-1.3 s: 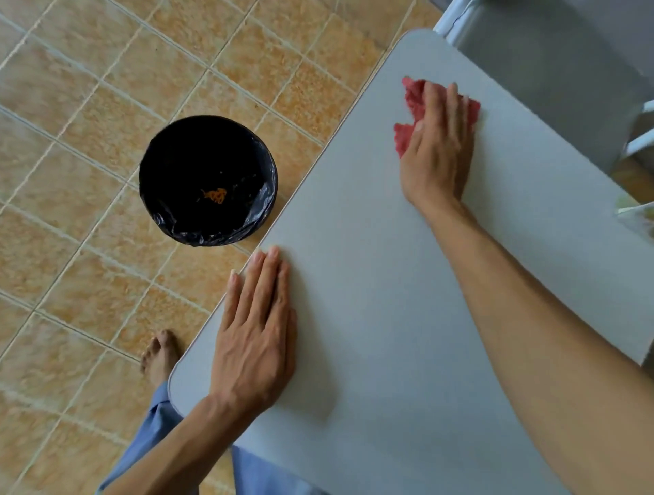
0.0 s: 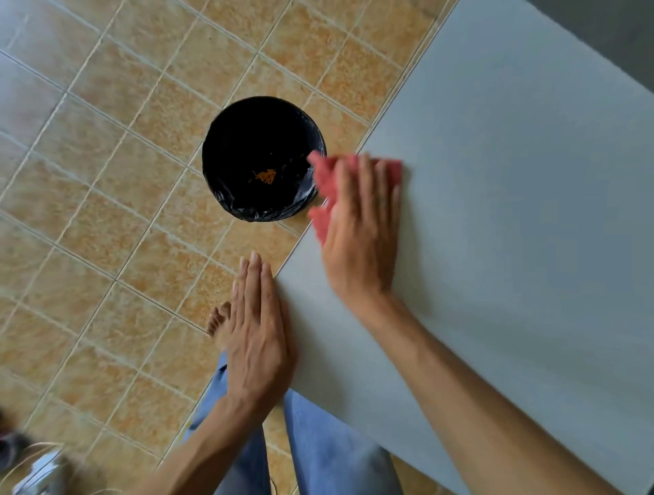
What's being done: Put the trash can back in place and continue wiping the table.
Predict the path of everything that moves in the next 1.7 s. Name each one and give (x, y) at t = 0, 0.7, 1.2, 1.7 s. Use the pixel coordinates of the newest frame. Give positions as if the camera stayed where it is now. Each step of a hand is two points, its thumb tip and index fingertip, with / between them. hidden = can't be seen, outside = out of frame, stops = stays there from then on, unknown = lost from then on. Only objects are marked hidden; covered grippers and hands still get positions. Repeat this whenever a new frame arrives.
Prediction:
red cleaning cloth: (342, 189) (347, 255) (431, 170) (467, 424)
left hand: (274, 305)/(258, 266) (297, 310)/(293, 260) (332, 297)/(326, 254) (385, 354)/(391, 301)
right hand: (320, 207)/(348, 165) (334, 264)/(347, 229) (417, 180)/(435, 152) (484, 447)/(488, 389)

